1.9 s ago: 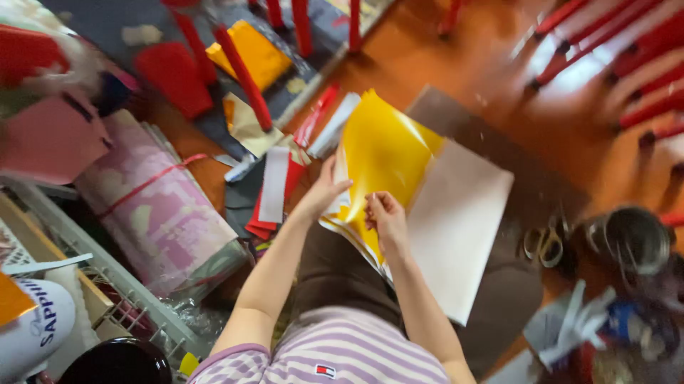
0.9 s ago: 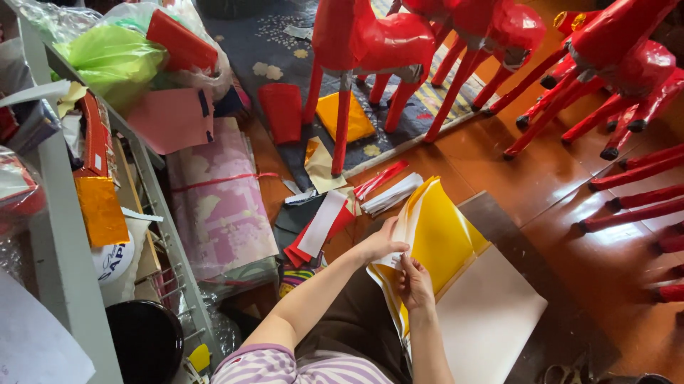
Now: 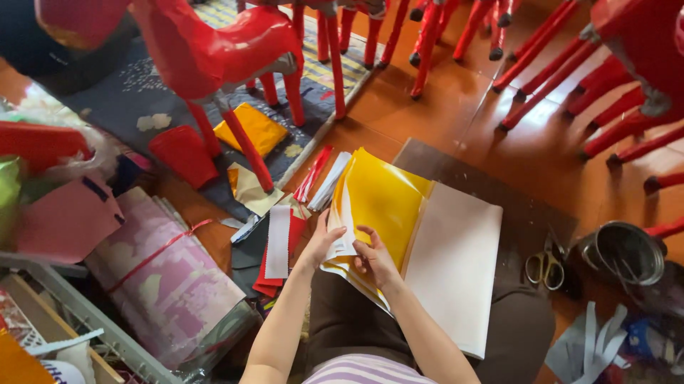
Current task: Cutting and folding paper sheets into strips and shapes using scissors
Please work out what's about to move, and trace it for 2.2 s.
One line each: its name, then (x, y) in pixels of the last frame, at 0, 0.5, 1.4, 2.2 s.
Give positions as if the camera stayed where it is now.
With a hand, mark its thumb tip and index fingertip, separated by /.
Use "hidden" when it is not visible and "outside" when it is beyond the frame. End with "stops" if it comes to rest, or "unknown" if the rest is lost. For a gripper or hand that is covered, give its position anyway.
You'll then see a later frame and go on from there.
left hand: (344, 226)/(328, 209) (351, 228)/(332, 206) (343, 227)/(325, 206) (323, 224)/(316, 212)
right hand: (353, 245)/(358, 232) (350, 239)/(346, 237) (355, 234)/(360, 239) (367, 238)/(372, 236)

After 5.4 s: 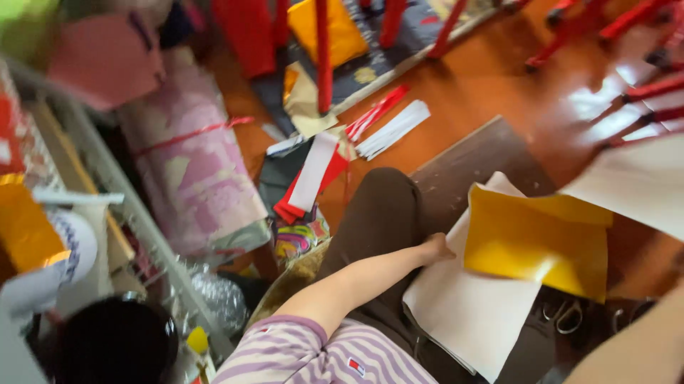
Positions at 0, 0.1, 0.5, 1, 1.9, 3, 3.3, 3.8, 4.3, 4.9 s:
stack of white-backed yellow paper: (470, 299) (480, 297) (486, 308) (437, 295) (253, 198) (206, 180) (205, 184) (213, 176) (237, 187) (237, 187)
single white-backed yellow sheet: hidden (588, 220) (539, 188) (539, 188) (539, 188) (539, 188) (539, 188) (539, 188) (539, 188) (524, 193)
left hand: (457, 257)/(447, 244) (455, 265)/(443, 238) (462, 260)/(466, 252) (413, 259)/(424, 245) (238, 213)/(227, 199) (159, 227)/(148, 221) (155, 200)/(145, 197) (203, 192)/(182, 181) (442, 182)/(445, 174) (451, 169)/(443, 158)

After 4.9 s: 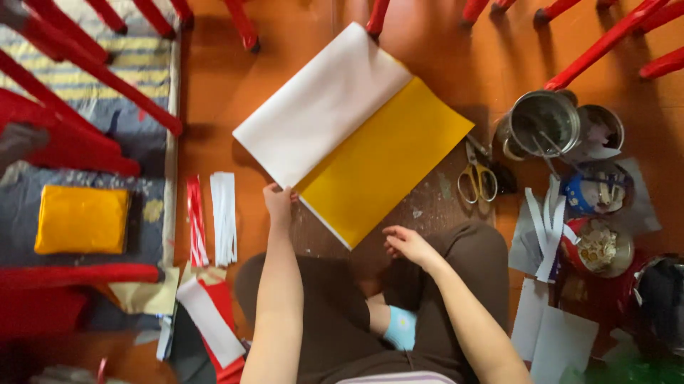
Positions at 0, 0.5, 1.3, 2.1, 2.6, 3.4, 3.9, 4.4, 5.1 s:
single white-backed yellow sheet: (353, 137) (357, 144) (435, 254) outside (291, 308) (332, 89) (369, 167) (366, 173) (361, 182)
left hand: (289, 187)/(277, 185) (301, 187)/(293, 178) (300, 249)/(317, 242) outside unknown
right hand: (387, 238)/(382, 231) (381, 241)/(377, 233) (457, 326)/(458, 312) (522, 267)/(512, 250) (517, 240)/(504, 236) (593, 81)/(577, 71) (446, 207)/(458, 214) (455, 196)/(457, 195) (444, 181)/(442, 175)

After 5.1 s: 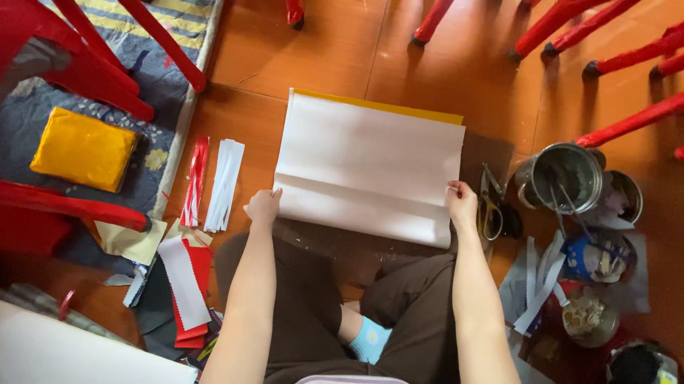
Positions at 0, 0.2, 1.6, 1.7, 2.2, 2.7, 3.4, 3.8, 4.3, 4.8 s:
left hand: (280, 191)/(278, 197) (278, 191)/(276, 198) (349, 199)/(349, 178) (351, 202)/(352, 181) (352, 205)/(353, 184) (354, 207)/(355, 183) (358, 209)/(359, 184) (358, 211)/(356, 185) (352, 210)/(350, 185) (349, 210)/(351, 188)
right hand: (450, 189)/(449, 182) (448, 189)/(448, 176) (442, 185)/(445, 172) (442, 185)/(445, 172) (442, 185)/(445, 172) (442, 184)/(446, 171) (443, 186)/(446, 173) (428, 179)/(427, 168) (428, 253)/(432, 256) (346, 207)/(347, 188)

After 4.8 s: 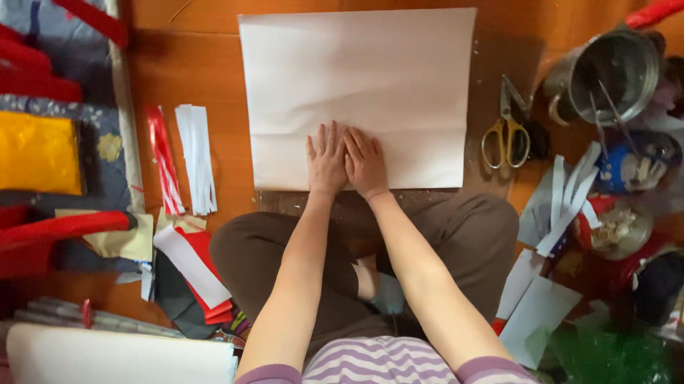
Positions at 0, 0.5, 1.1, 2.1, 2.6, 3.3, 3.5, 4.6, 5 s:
single white-backed yellow sheet: (358, 101) (364, 98) (364, 115) stops
left hand: (349, 155)/(347, 129) (294, 148)/(278, 129) (287, 146)/(267, 128) stops
right hand: (346, 154)/(342, 132) (431, 141)/(445, 121) (430, 141)/(441, 121) stops

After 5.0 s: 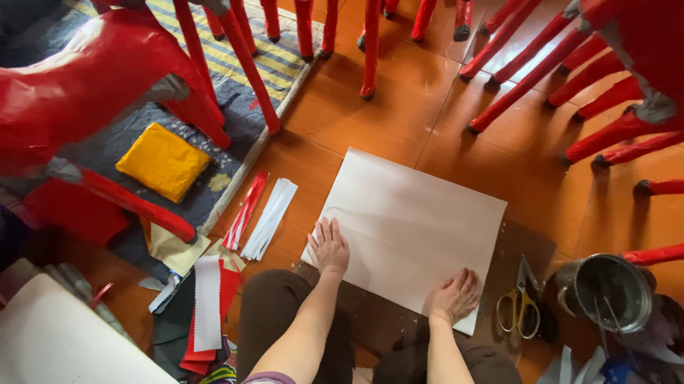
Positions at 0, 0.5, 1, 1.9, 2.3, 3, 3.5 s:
single white-backed yellow sheet: (409, 238) (411, 240) (410, 242) (407, 241) (408, 237) (406, 271) (459, 262)
left hand: (341, 235)/(334, 217) (325, 236)/(315, 225) (312, 234)/(298, 231) (382, 328)/(391, 299) (377, 322)/(386, 296) (385, 326)/(404, 312) (389, 297)/(402, 287)
right hand: (454, 280)/(465, 269) (453, 283)/(464, 272) (453, 286)/(465, 274) (483, 302)/(493, 301) (470, 297)/(478, 297) (489, 296)/(486, 294) unknown

